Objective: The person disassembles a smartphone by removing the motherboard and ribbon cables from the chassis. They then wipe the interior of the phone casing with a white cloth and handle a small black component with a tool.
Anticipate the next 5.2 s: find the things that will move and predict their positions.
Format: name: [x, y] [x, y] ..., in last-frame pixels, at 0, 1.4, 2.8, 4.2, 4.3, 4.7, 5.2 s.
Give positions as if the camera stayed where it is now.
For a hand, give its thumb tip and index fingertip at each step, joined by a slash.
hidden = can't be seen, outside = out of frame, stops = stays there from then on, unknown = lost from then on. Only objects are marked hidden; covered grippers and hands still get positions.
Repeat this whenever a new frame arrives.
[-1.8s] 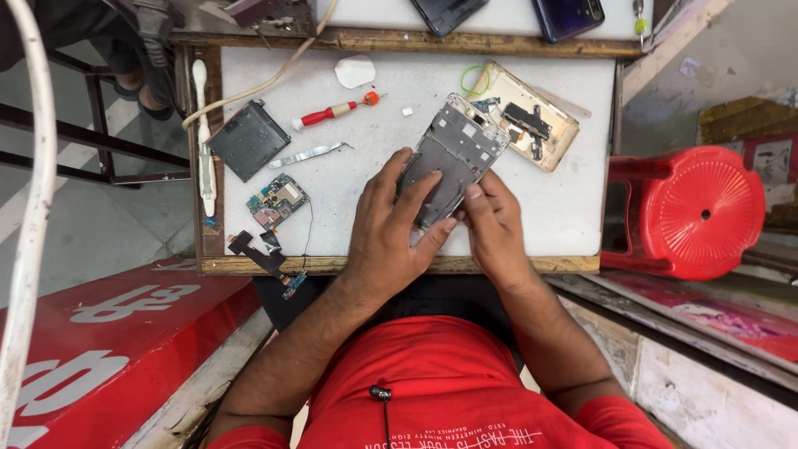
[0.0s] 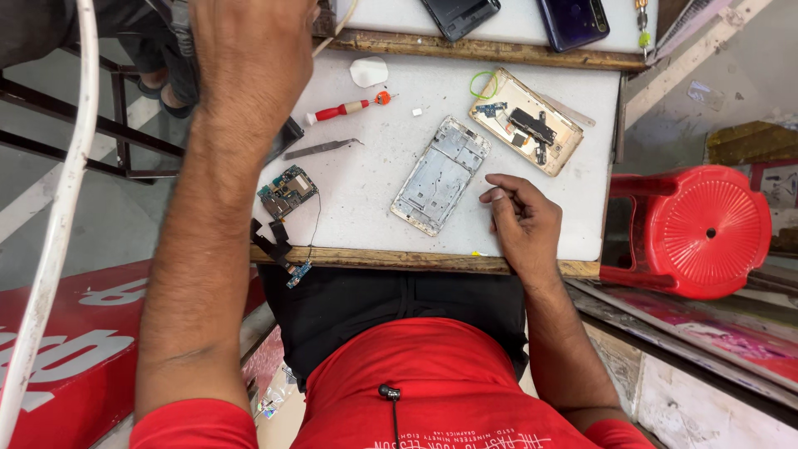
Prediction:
black smartphone: [459, 14] [459, 14] outside outside stops
small off-white cloth scrap: hidden outside [384, 10] [414, 21] stops
left hand: [293, 2]/outside [427, 236]/[425, 231] [413, 242]/[409, 230] [430, 246]/[431, 234] [430, 247]/[431, 233] [427, 242]/[428, 222] [435, 232]/[426, 189]
right hand: [496, 191]/[489, 178] [443, 231]/[437, 219] [387, 5]/outside [504, 189]/[525, 155] [504, 186]/[524, 151] [496, 186]/[517, 152] [504, 188]/[521, 156]

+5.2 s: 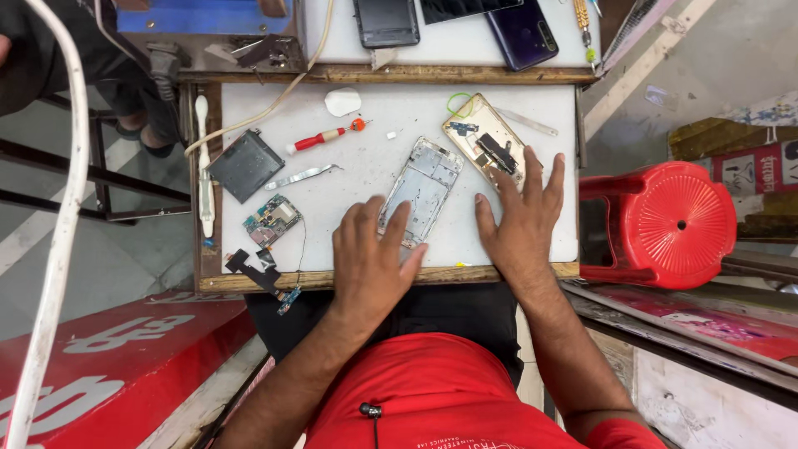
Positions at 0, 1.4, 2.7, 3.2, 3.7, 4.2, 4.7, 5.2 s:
silver phone chassis: [420, 190] [387, 187] [389, 186] [381, 194] [380, 194] [376, 196] [340, 208] [340, 208]
black smartphone: [387, 20] [387, 20] [387, 20] outside outside outside [365, 145] [409, 93]
left hand: [420, 250]/[407, 211] [390, 240]/[376, 208] [386, 240]/[375, 210] [381, 241]/[369, 214] [382, 242]/[370, 214] [382, 244]/[367, 215] [395, 226]/[389, 184] [374, 213]/[373, 164]
right hand: [481, 202]/[494, 172] [479, 201]/[496, 168] [442, 182]/[445, 139] [344, 45]/outside [373, 26]/outside [439, 37]/outside [460, 167]/[456, 124] [465, 141]/[473, 92]

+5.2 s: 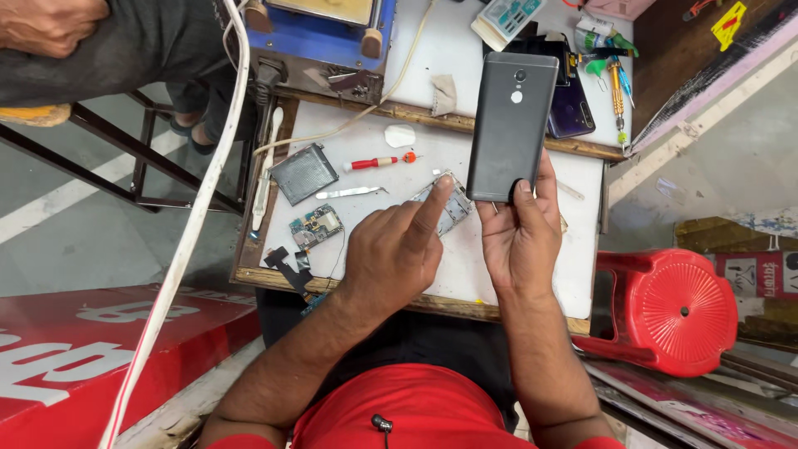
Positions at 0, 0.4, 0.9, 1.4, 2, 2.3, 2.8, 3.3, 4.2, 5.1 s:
black smartphone: [511, 127] [501, 127] [438, 8] [447, 52] stops
small off-white cloth scrap: [443, 94] [443, 94] [443, 94] [443, 94] [443, 94] [443, 94] [443, 94] [443, 94] [443, 94] [458, 100]
left hand: [429, 229]/[449, 183] [444, 234]/[467, 187] [428, 255]/[435, 238] [430, 257]/[436, 246] [403, 239]/[397, 203] [420, 249]/[415, 205] [425, 272]/[419, 244] [425, 269]/[410, 254] [426, 261]/[415, 229] [449, 116]/[452, 110]
right hand: [521, 184]/[533, 145] [508, 191]/[530, 152] [450, 84]/[449, 31] [424, 151]/[424, 108] [492, 239]/[493, 206] [475, 249]/[481, 209] [452, 122]/[458, 87] [433, 152]/[440, 103] [473, 262]/[469, 259] [482, 259]/[478, 251]

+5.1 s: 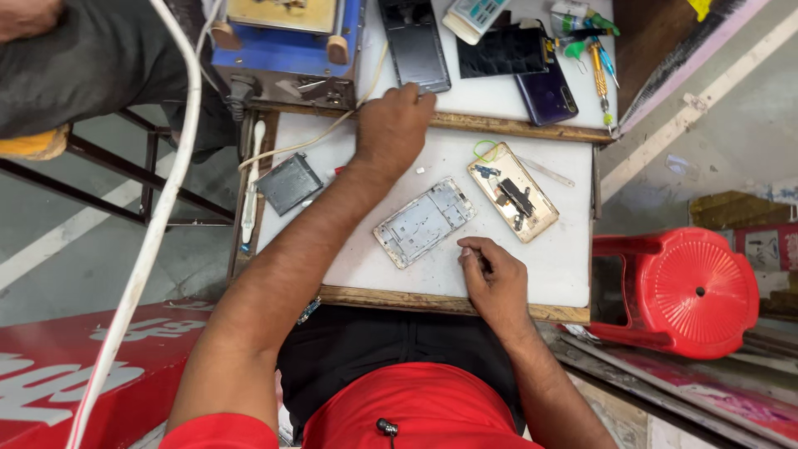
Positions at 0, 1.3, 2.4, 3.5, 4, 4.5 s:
silver phone chassis: [424, 222] [438, 219] [479, 238] [444, 228] [420, 220] [435, 217]
small off-white cloth scrap: [420, 91] [411, 216] [432, 190] [419, 239] [375, 215] [440, 243]
left hand: [422, 108]/[424, 102] [423, 216]/[418, 208] [434, 194]/[428, 180] [417, 243]/[416, 231] [383, 222]/[378, 211] [432, 248]/[429, 239]
right hand: [467, 249]/[462, 241] [449, 259]/[470, 218] [510, 213]/[473, 184] [438, 245]/[443, 196] [429, 234]/[440, 184] [458, 255]/[453, 237]

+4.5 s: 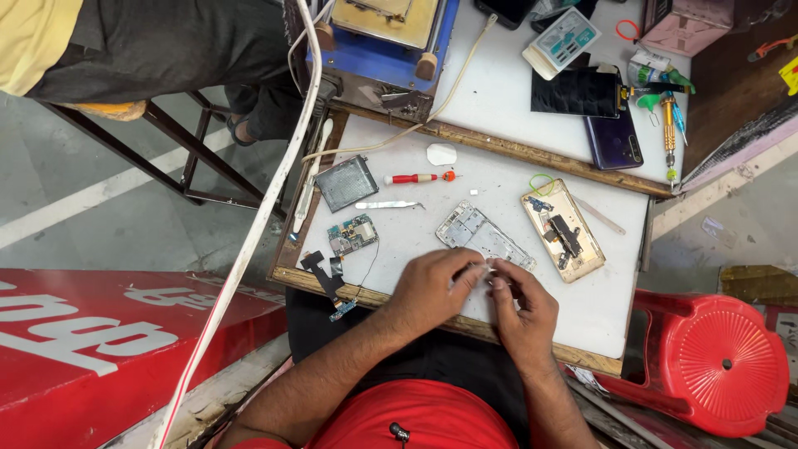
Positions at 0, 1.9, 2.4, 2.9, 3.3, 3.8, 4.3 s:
small off-white cloth scrap: [486, 267] [445, 247] [445, 247] [445, 247] [445, 247] [454, 243] hidden
right hand: [499, 282]/[498, 263] [494, 278]/[489, 262] [494, 281]/[487, 265] [502, 279]/[495, 263] [527, 285]/[520, 276] [537, 277]/[534, 274] [522, 280]/[514, 276]

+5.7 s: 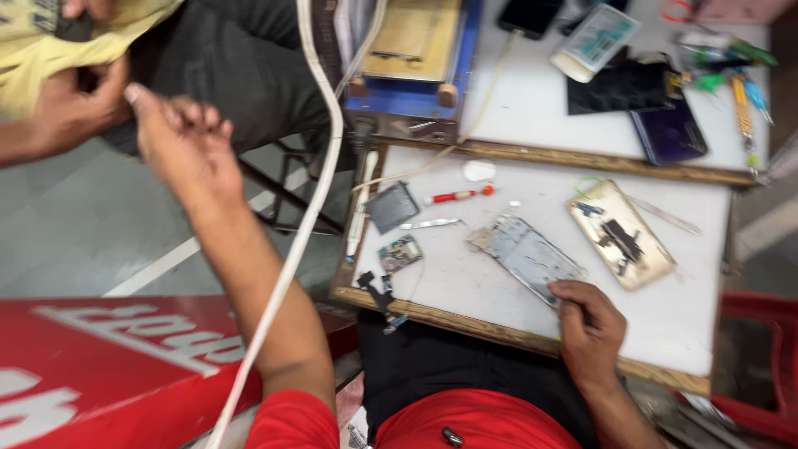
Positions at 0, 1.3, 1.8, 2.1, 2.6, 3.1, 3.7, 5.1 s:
black smartphone: hidden hidden hidden hidden [255, 111] [529, 132] [530, 101] [530, 101]
small off-white cloth scrap: [480, 239] [480, 239] [480, 239] [480, 239] [480, 239] [480, 239] [480, 239] [524, 248]
left hand: [127, 91]/[170, 119] [302, 127]/[311, 142] unknown
right hand: [570, 300]/[559, 290] [560, 293]/[549, 283] [559, 294]/[548, 286] [563, 294]/[551, 284] [564, 293]/[554, 283] [569, 292]/[559, 284] [575, 292]/[564, 282] [551, 302]/[577, 256]

